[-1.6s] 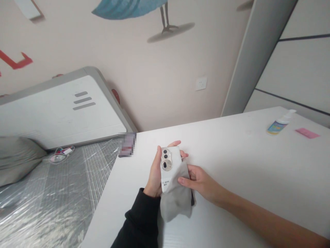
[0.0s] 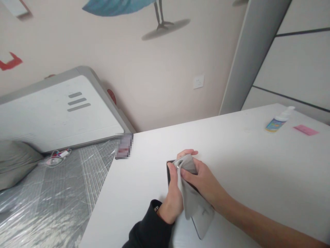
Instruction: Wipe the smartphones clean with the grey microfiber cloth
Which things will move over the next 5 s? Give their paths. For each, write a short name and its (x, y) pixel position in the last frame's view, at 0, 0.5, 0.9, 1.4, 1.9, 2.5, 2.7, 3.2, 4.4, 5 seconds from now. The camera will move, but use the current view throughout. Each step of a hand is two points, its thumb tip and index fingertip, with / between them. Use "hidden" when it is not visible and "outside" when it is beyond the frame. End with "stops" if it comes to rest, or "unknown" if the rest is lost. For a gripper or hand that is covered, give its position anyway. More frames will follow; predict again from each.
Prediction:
white smartphone: (194, 196) (193, 198) (184, 197) (183, 199) (183, 200) (183, 201) (184, 201) (185, 201) (192, 196) (195, 192)
grey microfiber cloth: (191, 189) (188, 190) (189, 201) (190, 206) (191, 207) (191, 208) (191, 207) (192, 206) (189, 193) (192, 180)
left hand: (168, 159)/(193, 155) (166, 161)/(190, 153) (159, 158)/(185, 152) (159, 157)/(183, 151) (159, 157)/(186, 152) (160, 158)/(187, 152) (160, 157)/(187, 152) (161, 157)/(187, 152) (164, 161)/(189, 152) (182, 165)/(182, 147)
right hand: (175, 167)/(177, 168) (174, 169)/(176, 167) (177, 185)/(175, 170) (176, 188)/(176, 170) (176, 189)/(176, 168) (176, 189)/(174, 168) (177, 183)/(176, 165) (176, 183)/(177, 167) (177, 170)/(177, 169) (185, 155)/(179, 158)

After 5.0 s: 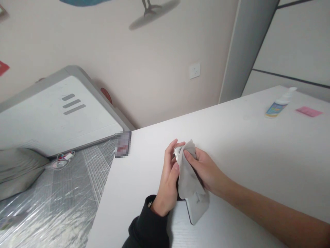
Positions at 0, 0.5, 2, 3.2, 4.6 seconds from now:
white smartphone: (192, 185) (192, 183) (195, 175) (190, 169) (184, 160)
grey microfiber cloth: (189, 174) (189, 168) (193, 160) (188, 148) (198, 151)
left hand: (177, 160)/(177, 142) (175, 156)/(180, 147) (194, 166)/(193, 151) (200, 182)/(202, 157) (178, 155)/(181, 152)
right hand: (180, 149)/(176, 153) (177, 152)/(175, 155) (191, 138)/(186, 146) (184, 156)/(189, 130) (198, 132)/(182, 141)

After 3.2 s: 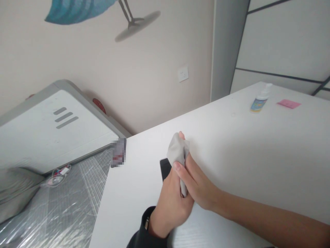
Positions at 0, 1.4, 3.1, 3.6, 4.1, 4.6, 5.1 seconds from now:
white smartphone: (181, 172) (176, 164) (173, 166) (168, 163) (170, 165) (170, 166) (174, 166)
grey microfiber cloth: (178, 152) (190, 153) (169, 145) (162, 167) (166, 148) (169, 145) (167, 151)
left hand: (193, 185)/(193, 159) (169, 159)/(174, 156) (160, 159)/(169, 151) (157, 169)/(160, 153) (161, 160)/(167, 149) (159, 157)/(168, 151) (156, 155)/(173, 147)
right hand: (174, 161)/(178, 134) (189, 134)/(174, 145) (173, 199)/(149, 165) (162, 193)/(155, 160) (168, 174)/(159, 156) (168, 176)/(157, 157) (167, 177)/(167, 139)

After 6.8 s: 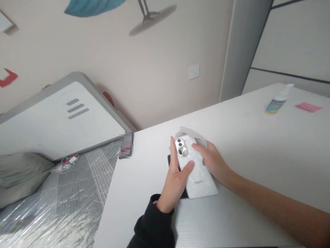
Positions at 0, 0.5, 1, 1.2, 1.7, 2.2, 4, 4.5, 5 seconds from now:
white smartphone: (194, 167) (193, 160) (186, 166) (186, 165) (161, 150) (161, 151) (141, 158) (143, 161) (148, 163)
grey microfiber cloth: (193, 137) (205, 136) (181, 145) (183, 140) (173, 163) (173, 167) (186, 178) (188, 175) (190, 173)
left hand: (193, 159)/(171, 137) (197, 164)/(191, 147) (176, 153)/(196, 160) (176, 152)/(196, 157) (151, 149)/(168, 141) (148, 151)/(167, 141) (156, 164)/(139, 141) (151, 173)/(145, 143) (173, 161)/(154, 145)
right hand: (190, 144)/(187, 141) (206, 130)/(199, 135) (181, 161)/(172, 145) (186, 154)/(176, 134) (181, 181)/(166, 167) (174, 183)/(162, 160) (183, 170)/(168, 176) unknown

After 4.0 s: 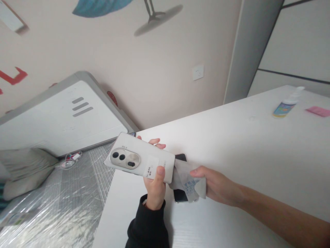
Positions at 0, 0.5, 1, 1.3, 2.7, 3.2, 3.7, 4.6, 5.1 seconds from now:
white smartphone: (143, 158) (144, 162) (149, 165) (151, 174) (177, 161) (178, 164) (180, 164) (186, 172) (194, 169)
grey microfiber cloth: (188, 180) (190, 178) (192, 176) (191, 186) (208, 132) (181, 162) (186, 155) (198, 145) (206, 143)
left hand: (158, 166)/(141, 142) (152, 175)/(147, 144) (175, 163)/(156, 146) (181, 163)/(165, 151) (180, 150)/(181, 157) (178, 154)/(179, 165) (182, 155)/(184, 160) (189, 161)/(194, 163) (203, 184)/(209, 177)

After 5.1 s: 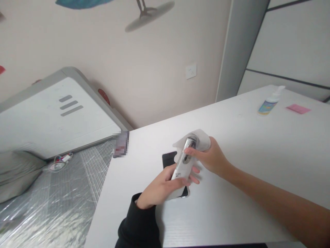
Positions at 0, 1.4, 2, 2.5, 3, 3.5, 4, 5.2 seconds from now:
white smartphone: (185, 166) (171, 156) (170, 158) (169, 157) (167, 156) (169, 156) stops
grey microfiber cloth: (196, 141) (194, 168) (188, 169) (187, 182) (182, 186) (188, 187) (185, 183) (191, 170)
left hand: (192, 179)/(199, 173) (170, 153)/(170, 151) (169, 151)/(162, 139) (167, 152)/(160, 140) (164, 150)/(159, 141) (164, 151)/(159, 141) (169, 153)/(160, 141) (168, 150)/(155, 136)
right hand: (181, 147)/(189, 153) (174, 163)/(165, 163) (170, 166)/(169, 167) (167, 176)/(164, 169) (169, 181)/(165, 168) (172, 174)/(166, 165) (170, 176)/(164, 163) (173, 171)/(167, 159)

